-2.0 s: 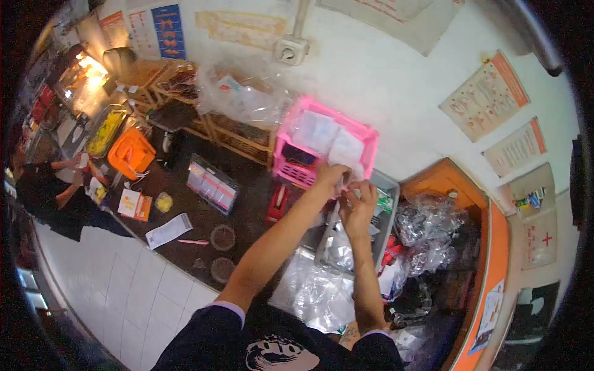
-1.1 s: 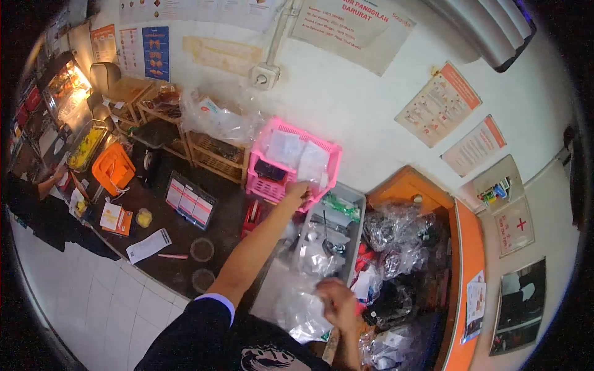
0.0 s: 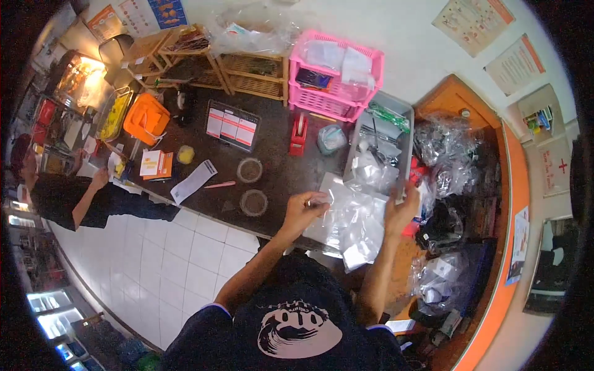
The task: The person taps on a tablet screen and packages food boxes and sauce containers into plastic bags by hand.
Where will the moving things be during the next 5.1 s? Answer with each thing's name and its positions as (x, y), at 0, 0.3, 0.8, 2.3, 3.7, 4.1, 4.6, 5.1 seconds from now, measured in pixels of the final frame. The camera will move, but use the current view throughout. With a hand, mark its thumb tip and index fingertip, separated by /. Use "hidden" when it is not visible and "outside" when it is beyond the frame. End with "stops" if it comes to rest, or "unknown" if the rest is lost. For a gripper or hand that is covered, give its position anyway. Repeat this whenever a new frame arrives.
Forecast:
small clear plastic bag: (353, 206) (320, 207) (310, 219) (329, 233) (343, 226) (343, 227) (288, 233) (184, 223)
left hand: (326, 208)/(325, 194) (323, 217)/(321, 197) (319, 225)/(315, 212) (326, 227)/(328, 223) (333, 234)/(321, 237) (334, 235)/(333, 233) (281, 239)/(281, 229) (176, 231)/(167, 226)
right hand: (394, 188)/(400, 186) (322, 218)/(328, 212) (336, 212)/(336, 212) (344, 222)/(347, 225) (363, 213)/(371, 211) (358, 219)/(361, 216) (298, 227)/(295, 217) (236, 178)/(242, 152)

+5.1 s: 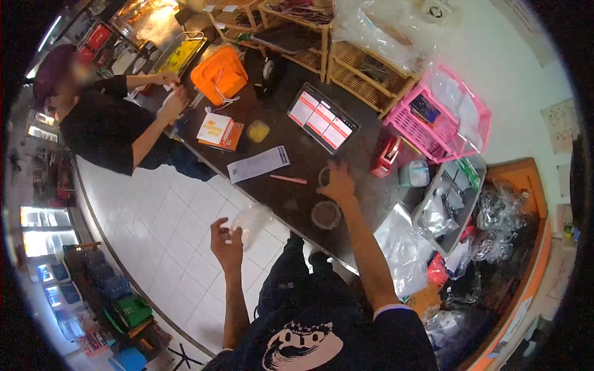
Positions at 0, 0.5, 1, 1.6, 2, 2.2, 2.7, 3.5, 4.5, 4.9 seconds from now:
small clear plastic bag: (251, 223) (377, 196) (377, 215) (380, 218) (373, 220) (372, 221) (380, 217) (378, 230) (377, 217) (379, 216)
sealed plastic cup with brown contents: (329, 177) (416, 221) (388, 218) (382, 220) (377, 221) (375, 221) (395, 223) (386, 231) stops
sealed plastic cup with brown contents: (326, 214) (326, 214) (326, 214) (326, 214) (326, 214) (326, 214) hidden hidden (387, 252) (375, 244)
left hand: (238, 229)/(228, 220) (374, 189)/(373, 181) (380, 208)/(379, 202) (390, 223)/(394, 217) (393, 239)/(392, 237) (403, 242)/(399, 243) (389, 213)/(391, 205) (389, 238)/(405, 213) (379, 213)/(381, 213) (384, 223)/(388, 221)
right hand: (320, 186)/(335, 160) (414, 228)/(434, 210) (376, 219)/(394, 208) (380, 219)/(384, 209) (379, 222)/(388, 217) (378, 220)/(387, 220) (417, 235)/(421, 221) (323, 225)/(339, 208) (379, 261)/(403, 235) (368, 262)/(388, 233)

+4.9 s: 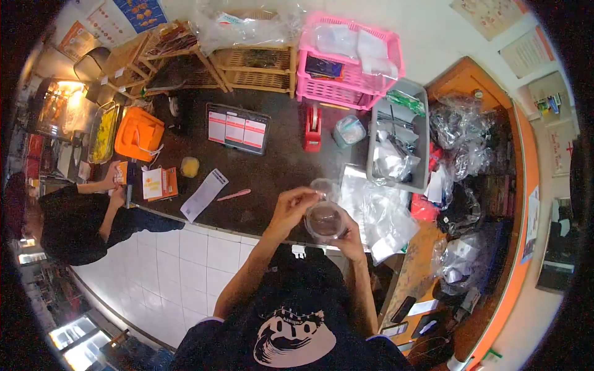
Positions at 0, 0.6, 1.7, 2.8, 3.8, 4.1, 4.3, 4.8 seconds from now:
small clear plastic bag: (323, 191) (320, 192) (342, 189) (342, 196) (305, 167) stops
sealed plastic cup with brown contents: (326, 221) (325, 217) hidden (334, 196) (303, 163) stops
left hand: (316, 199)/(320, 195) (308, 192)/(311, 187) (354, 193)/(352, 176) (336, 198)/(331, 186) (247, 227)/(243, 216) (278, 236)/(279, 228) (310, 244)/(311, 237) (376, 235)/(376, 225)
right hand: (320, 242)/(329, 206) (319, 228)/(338, 207) (328, 199)/(338, 186) (347, 210)/(356, 181) (321, 210)/(336, 201) (330, 297)/(332, 292) (381, 238)/(381, 235) (388, 217)/(390, 216)

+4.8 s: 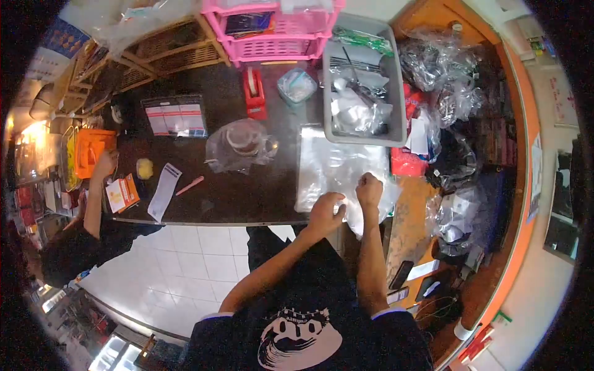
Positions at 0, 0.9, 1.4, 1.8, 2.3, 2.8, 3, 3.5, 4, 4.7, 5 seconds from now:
large clear plastic bag: (362, 190) (392, 169) (450, 247) (408, 218) (176, 227) (145, 265) (139, 266) (139, 254) (138, 252) (167, 244) (165, 258)
left hand: (345, 207)/(343, 195) (413, 189)/(415, 174) (405, 192)/(410, 167) (395, 287)/(384, 250) (187, 282)/(179, 270) (128, 270)/(129, 271) (131, 268)/(132, 268) (129, 262)/(131, 260) (127, 255)/(130, 253) (141, 247)/(145, 238) (130, 266)/(129, 273)
right hand: (362, 180)/(364, 179) (422, 198)/(429, 196) (553, 259)/(559, 251) (497, 223)/(513, 210) (127, 290)/(127, 281) (161, 152)/(151, 134) (167, 143)/(156, 125) (164, 152)/(152, 135) (124, 245)/(128, 234) (154, 239)/(155, 238) (164, 236)/(166, 236)

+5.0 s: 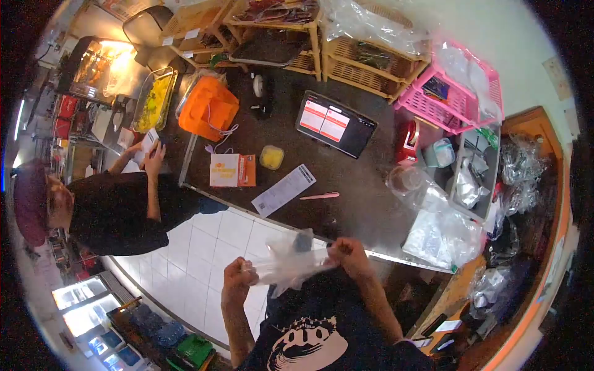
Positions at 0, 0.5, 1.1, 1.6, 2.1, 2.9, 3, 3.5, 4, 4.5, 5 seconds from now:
large clear plastic bag: (290, 262) (244, 245) (254, 245) (259, 249) (259, 248) (250, 247) (255, 246) (346, 240) (376, 274) (341, 264) (251, 248)
orange food box: (246, 171) (246, 171) (246, 171) (246, 171) (246, 171) (246, 171) (246, 171) (246, 171) (246, 171) (246, 171) (223, 174)
left hand: (250, 262)/(245, 270) (209, 254)/(207, 257) (224, 256)/(217, 258) (238, 251)/(240, 256) (214, 248)/(208, 258) (246, 253)/(242, 249) (258, 251)/(251, 239) (295, 230)/(282, 239) (342, 256)/(347, 248) (315, 259)/(322, 251) (233, 261)/(233, 254)
right hand: (332, 246)/(330, 246) (304, 164)/(314, 144) (300, 149)/(316, 127) (268, 233)/(271, 211) (298, 228)/(297, 201) (263, 232)/(252, 198) (265, 258)/(246, 240) (403, 247)/(413, 235) (415, 277)/(425, 267) (340, 288)/(341, 275) (216, 189)/(203, 151)

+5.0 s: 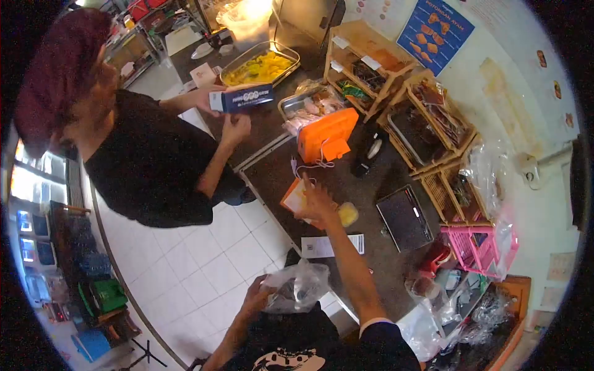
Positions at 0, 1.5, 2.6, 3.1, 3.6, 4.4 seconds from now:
large clear plastic bag: (297, 286) (397, 325) (389, 322) (396, 331) (408, 342) (392, 326)
orange food box: (299, 199) (385, 367) (367, 308) (381, 323) (388, 327) (382, 318)
small white food box: (299, 197) (372, 249) stops
left hand: (275, 289)/(270, 279) (383, 316)/(387, 310) (370, 324)/(371, 315) (376, 316)/(377, 311) (402, 340)/(409, 327) (405, 330)/(411, 320)
right hand: (299, 216)/(311, 175) outside/(423, 366) (376, 324)/(391, 316) (408, 346)/(412, 344) (421, 354)/(423, 355) (383, 330)/(398, 314)

